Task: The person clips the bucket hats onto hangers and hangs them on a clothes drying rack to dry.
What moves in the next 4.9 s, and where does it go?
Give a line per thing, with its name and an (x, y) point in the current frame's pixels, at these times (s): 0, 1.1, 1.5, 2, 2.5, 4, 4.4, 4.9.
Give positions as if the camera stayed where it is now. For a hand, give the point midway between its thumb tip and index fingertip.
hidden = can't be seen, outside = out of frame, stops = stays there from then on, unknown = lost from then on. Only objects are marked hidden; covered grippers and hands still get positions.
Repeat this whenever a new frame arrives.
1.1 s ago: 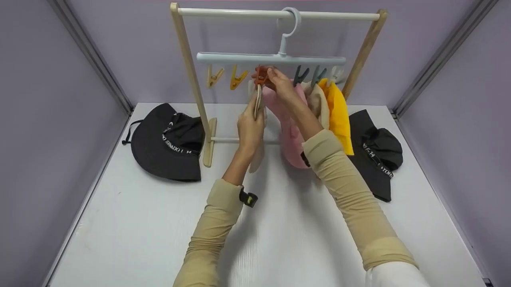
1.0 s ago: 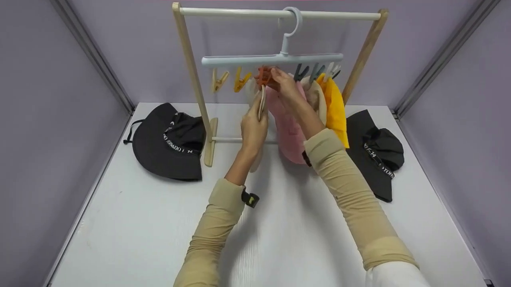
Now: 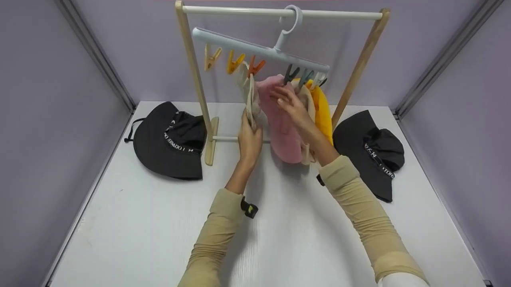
black wide-brim hat with white lettering: (372, 152) (372, 152) (368, 154) (366, 155) (360, 165) (323, 181) (316, 179) (312, 183)
left hand: (251, 115) (284, 173) (288, 179) (293, 181) (307, 186) (279, 187) (303, 196) (290, 190)
right hand: (277, 93) (394, 174) (382, 183) (368, 180) (352, 186) (336, 197) (320, 192) (304, 198)

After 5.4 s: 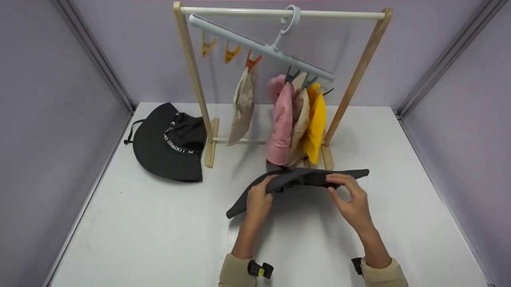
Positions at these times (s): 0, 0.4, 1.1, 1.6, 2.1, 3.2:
black wide-brim hat with white lettering: (299, 179) (287, 178) (272, 180) (250, 182) (249, 179) (233, 175)
left hand: (273, 183) (258, 179) (250, 179) (234, 174) (234, 161) (230, 139)
right hand: (326, 185) (323, 187) (313, 187) (290, 201) (269, 218) (228, 208)

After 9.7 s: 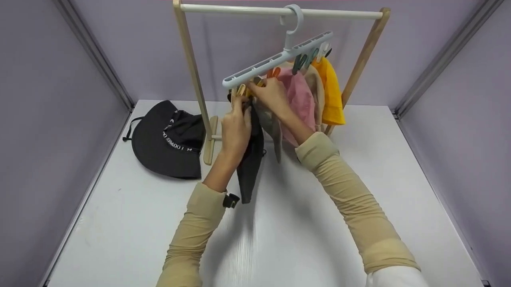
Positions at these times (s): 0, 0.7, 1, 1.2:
black wide-brim hat with white lettering: (252, 151) (257, 140) (258, 146) (259, 148)

